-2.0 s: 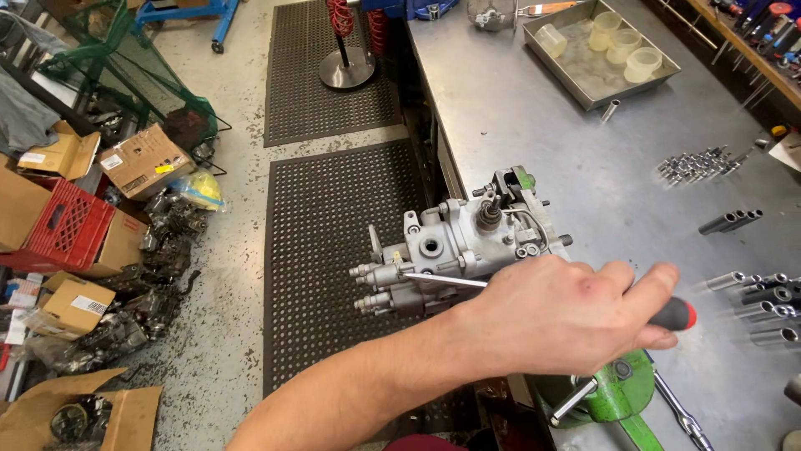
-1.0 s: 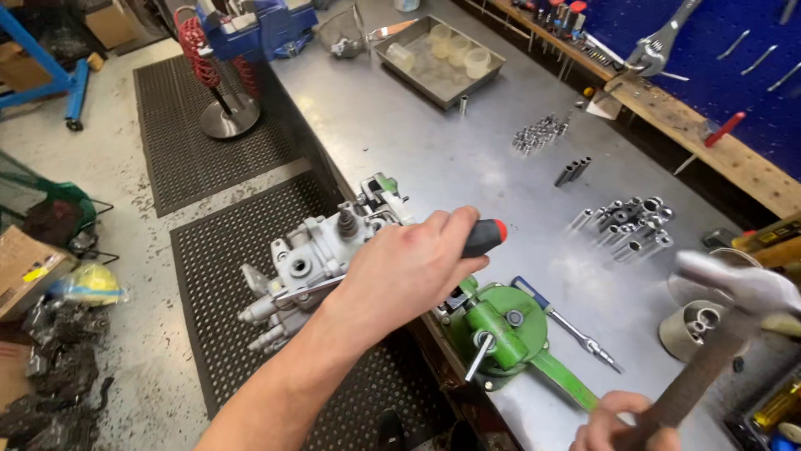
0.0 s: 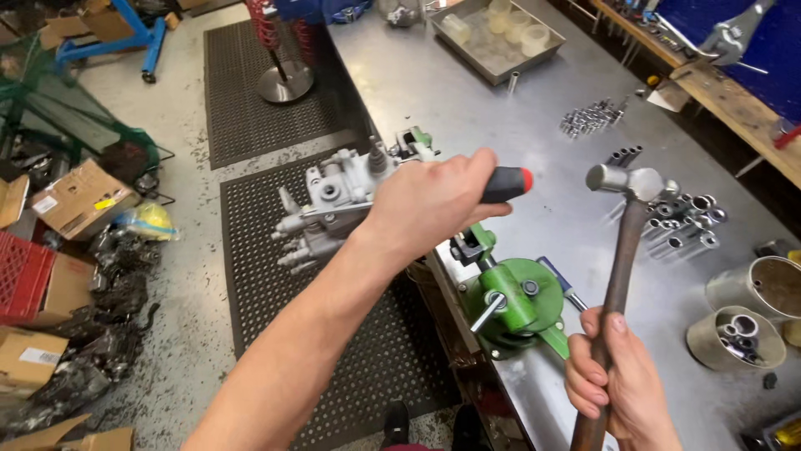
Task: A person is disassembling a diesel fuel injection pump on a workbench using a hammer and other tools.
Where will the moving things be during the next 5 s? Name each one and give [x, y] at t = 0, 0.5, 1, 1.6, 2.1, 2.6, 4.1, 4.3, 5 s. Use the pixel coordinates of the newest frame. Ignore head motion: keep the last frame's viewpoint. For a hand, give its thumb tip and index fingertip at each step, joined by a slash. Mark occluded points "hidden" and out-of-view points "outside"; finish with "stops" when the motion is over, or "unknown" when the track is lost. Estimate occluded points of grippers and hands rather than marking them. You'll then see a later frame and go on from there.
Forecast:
large screwdriver with black handle and red cap: [419, 197] [432, 199] [432, 214] [421, 217] [417, 211] [418, 196] [416, 201] [415, 189] [418, 202]
ball-peen hammer with wooden handle: [615, 304] [622, 302] [625, 300] [644, 347] [614, 350] [581, 329] outside [540, 342] [604, 323]
left hand: [506, 213]/[468, 178] [529, 215]/[480, 175] [522, 243]/[485, 202] [511, 239]/[474, 209] [508, 230]/[472, 200] [509, 217]/[474, 181] [503, 212]/[467, 184] stops
right hand: [608, 314]/[587, 336] [617, 326]/[593, 347] [623, 334]/[597, 351] [626, 361]/[599, 382] [595, 358]/[575, 387] [575, 341]/[564, 378] outside/[745, 348] [551, 366]/[536, 371] [592, 315]/[579, 346]

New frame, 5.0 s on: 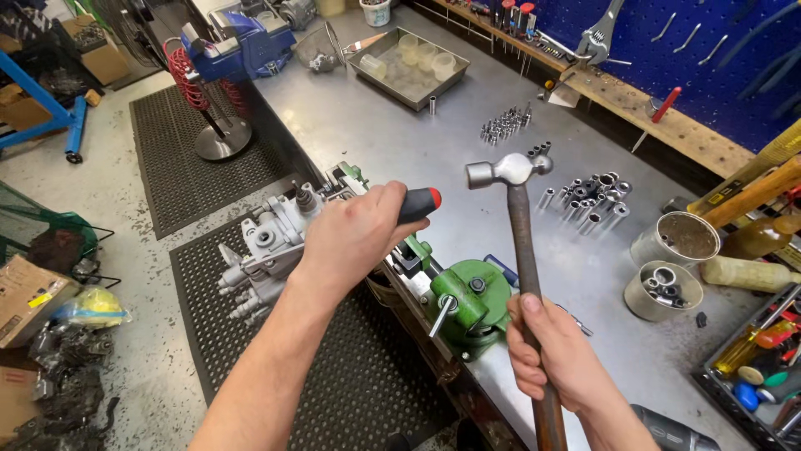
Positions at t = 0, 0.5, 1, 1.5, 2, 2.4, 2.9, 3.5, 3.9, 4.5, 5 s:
large screwdriver with black handle and red cap: [348, 229] [344, 229] [344, 234] [346, 231] [345, 226] [346, 231] [345, 227] [338, 226] [342, 228] [376, 271] [362, 300]
ball-peen hammer with wooden handle: [531, 301] [520, 302] [626, 321] [568, 305] [554, 303] [487, 333] [528, 305] [523, 303] [539, 300] [575, 297] [518, 289]
left hand: [425, 223]/[389, 207] [426, 224]/[390, 204] [428, 224]/[391, 204] [426, 226]/[387, 212] [426, 219]/[388, 202] [426, 231]/[388, 215] [428, 223]/[383, 207] [419, 221]/[380, 206] [422, 219]/[382, 203] [453, 281]/[416, 251] [433, 301]/[409, 269]
right hand: [519, 297]/[517, 327] [508, 305]/[510, 333] [606, 321]/[586, 328] [577, 311]/[547, 337] [546, 316]/[536, 353] [527, 355]/[511, 371] [544, 306]/[522, 337] [524, 318]/[522, 356] [539, 309]/[527, 345] [576, 307]/[558, 340] [524, 310]/[516, 343]

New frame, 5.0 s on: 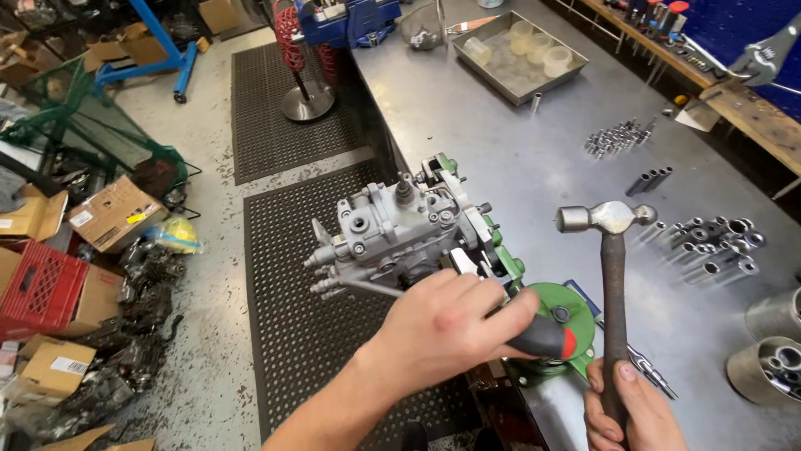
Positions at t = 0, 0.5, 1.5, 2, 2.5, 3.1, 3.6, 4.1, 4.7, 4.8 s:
large screwdriver with black handle and red cap: [458, 313] [457, 279] [440, 271] [437, 263] stops
ball-peen hammer with wooden handle: [615, 332] [642, 331] [660, 406] [592, 402] [590, 427] outside [608, 434] outside [640, 422] [698, 448]
left hand: [539, 335]/[519, 294] [540, 314]/[525, 254] [530, 303]/[512, 253] [522, 296]/[499, 261] [517, 293]/[485, 268] [512, 293]/[483, 268] [519, 291]/[486, 265] [516, 290]/[483, 268] stops
right hand: [617, 359]/[597, 391] [644, 362]/[617, 390] [650, 445]/outside [589, 430]/outside [585, 437]/outside outside [608, 437]/outside outside [631, 430]/outside [691, 449]/outside

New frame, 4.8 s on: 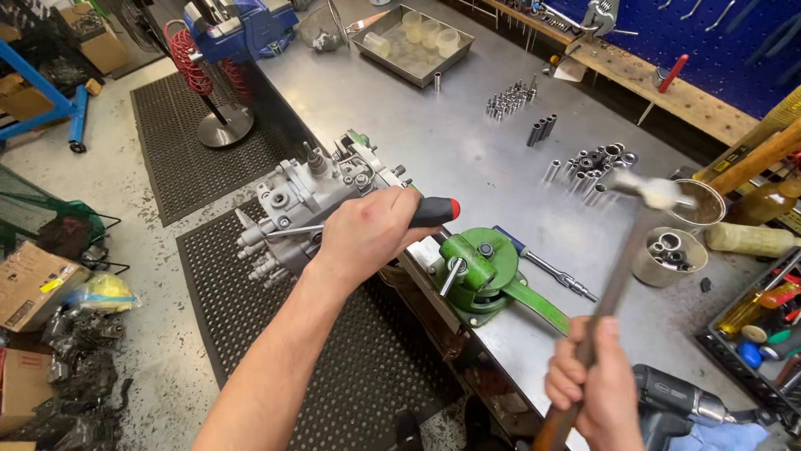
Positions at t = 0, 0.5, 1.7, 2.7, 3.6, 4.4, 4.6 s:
large screwdriver with black handle and red cap: [364, 222] [363, 226] [444, 266] [544, 246] [485, 223] stops
ball-peen hammer with wooden handle: [603, 316] [529, 328] [613, 308] [597, 251] [574, 249] [461, 199] [461, 199]
left hand: [433, 229]/[402, 214] [432, 238]/[405, 219] [515, 291]/[485, 256] [559, 260]/[556, 252] [273, 259]/[246, 223] [271, 241]/[243, 221] [263, 232]/[246, 219]
right hand: [598, 318]/[564, 339] [523, 342]/[516, 379] [609, 323]/[588, 350] [597, 272]/[602, 285] [583, 273]/[597, 269] [363, 171]/[366, 145] [295, 203]/[284, 176]

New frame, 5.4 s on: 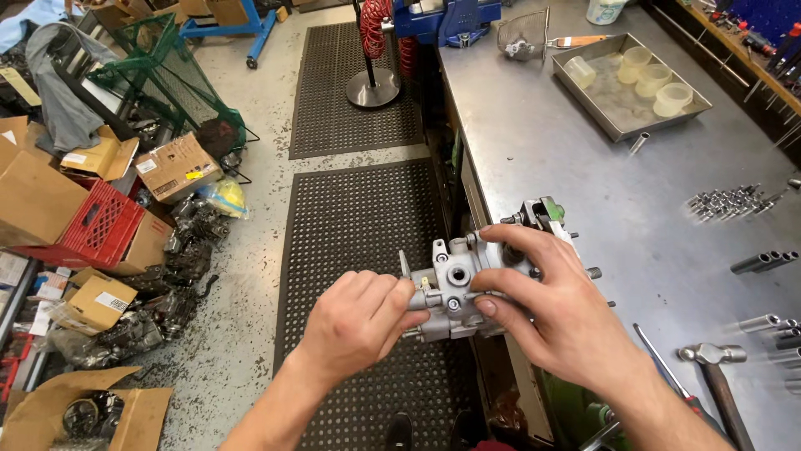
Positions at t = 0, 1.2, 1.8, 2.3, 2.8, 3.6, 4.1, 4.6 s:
left hand: [425, 309]/[407, 285] [426, 316]/[406, 288] [431, 330]/[406, 283] [429, 313]/[407, 296] [423, 311]/[400, 304] [437, 313]/[401, 297] [405, 320]/[369, 299] [298, 177]/[307, 176]
right hand: [484, 300]/[475, 285] [484, 299]/[476, 289] [482, 299]/[475, 289] [482, 298]/[475, 287] [482, 298]/[476, 285] [483, 296]/[478, 285] [465, 295]/[463, 296] [278, 203]/[286, 205]

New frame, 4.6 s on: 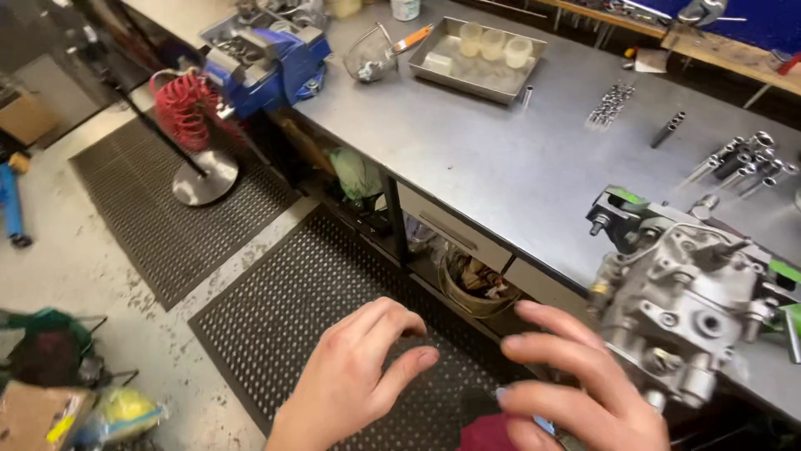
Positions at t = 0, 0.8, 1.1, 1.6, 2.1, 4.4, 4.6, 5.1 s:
left hand: [432, 350]/[420, 337] [468, 100]/[464, 107] [520, 22]/[522, 25] outside outside outside outside [781, 275]/[794, 248]
right hand: [512, 412]/[503, 402] [470, 197]/[469, 194] [495, 139]/[493, 144] [512, 144]/[508, 151] [512, 125]/[509, 128] outside outside outside

